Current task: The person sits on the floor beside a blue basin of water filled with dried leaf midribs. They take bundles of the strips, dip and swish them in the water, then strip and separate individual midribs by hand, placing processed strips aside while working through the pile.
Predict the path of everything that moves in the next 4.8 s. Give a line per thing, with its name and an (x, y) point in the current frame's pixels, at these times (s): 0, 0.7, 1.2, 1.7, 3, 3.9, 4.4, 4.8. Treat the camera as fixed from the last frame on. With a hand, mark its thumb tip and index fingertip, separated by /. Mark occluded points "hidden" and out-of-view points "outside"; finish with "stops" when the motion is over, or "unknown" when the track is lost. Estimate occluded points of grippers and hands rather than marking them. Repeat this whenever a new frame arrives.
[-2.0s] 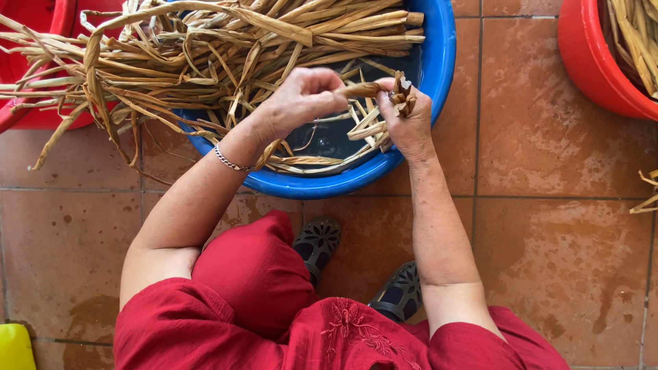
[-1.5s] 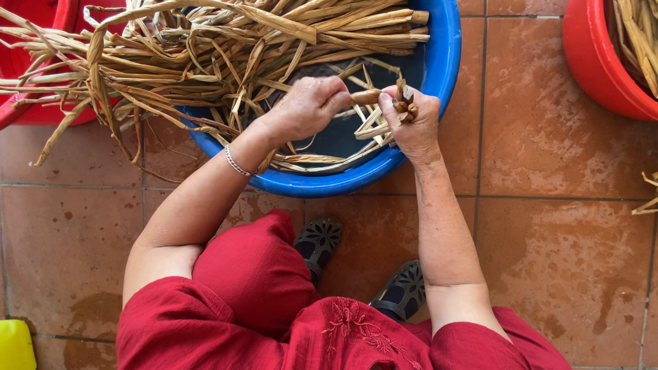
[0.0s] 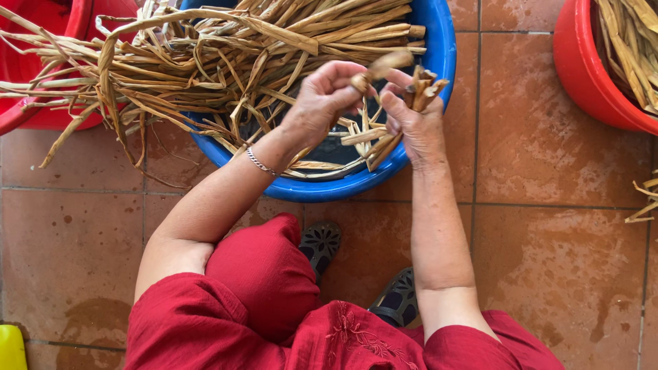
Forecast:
bundle of dried leaf strips: (396, 128) (446, 117) (384, 118) (384, 116) (373, 125) (399, 121) (395, 124) (393, 126)
left hand: (357, 87)/(363, 73) (337, 96)/(338, 87) (336, 80)/(344, 64) (348, 98)/(344, 104) (362, 118)/(360, 110) (315, 111)/(324, 91) (411, 91)/(413, 93) (418, 101)/(404, 104)
right hand: (390, 89)/(391, 74) (508, 72)/(520, 63) (376, 108)/(372, 94) (372, 106)/(370, 99) (367, 115)/(366, 107) (445, 71)/(442, 65) (429, 75)/(422, 62) (455, 62)/(439, 68)

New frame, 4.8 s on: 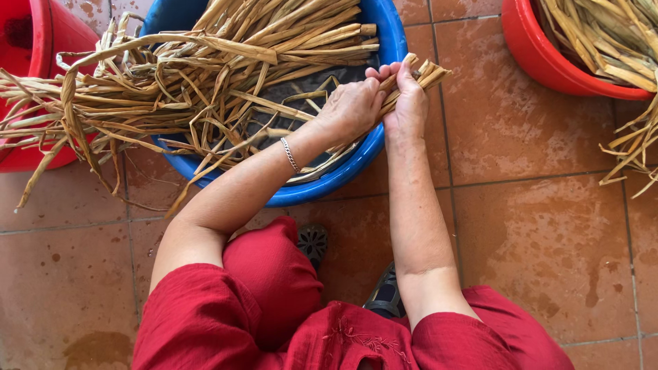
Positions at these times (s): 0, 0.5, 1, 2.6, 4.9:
bundle of dried leaf strips: (365, 123) (407, 112) (441, 105) (338, 63) (295, 33)
left hand: (384, 96)/(373, 101) (364, 146)/(357, 149) (294, 150)/(291, 148) (263, 98)/(244, 64) unknown
right hand: (413, 55)/(399, 62) (522, 43)/(503, 47) (637, 57)/(616, 57) (452, 6)/(473, 8) (317, 85)/(317, 91)

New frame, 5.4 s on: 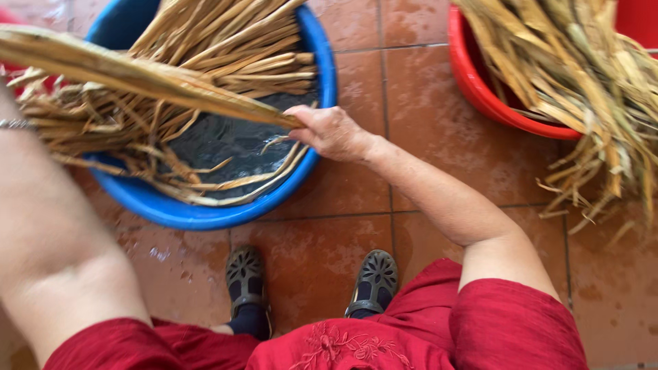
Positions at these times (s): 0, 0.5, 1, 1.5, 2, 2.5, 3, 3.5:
bundle of dried leaf strips: (134, 74) (177, 28) (403, 1) (561, 55) hidden hidden hidden hidden
single dried leaf strip: (269, 175) (269, 175) (269, 175) (269, 175) (269, 175) (283, 138) (253, 158) (285, 129)
right hand: (291, 136)/(289, 120) (367, 73)/(366, 86) (637, 34)/(632, 27) outside (529, 50)/(528, 52) (326, 79)/(323, 78) (298, 81)/(285, 84) (343, 22)/(335, 26)

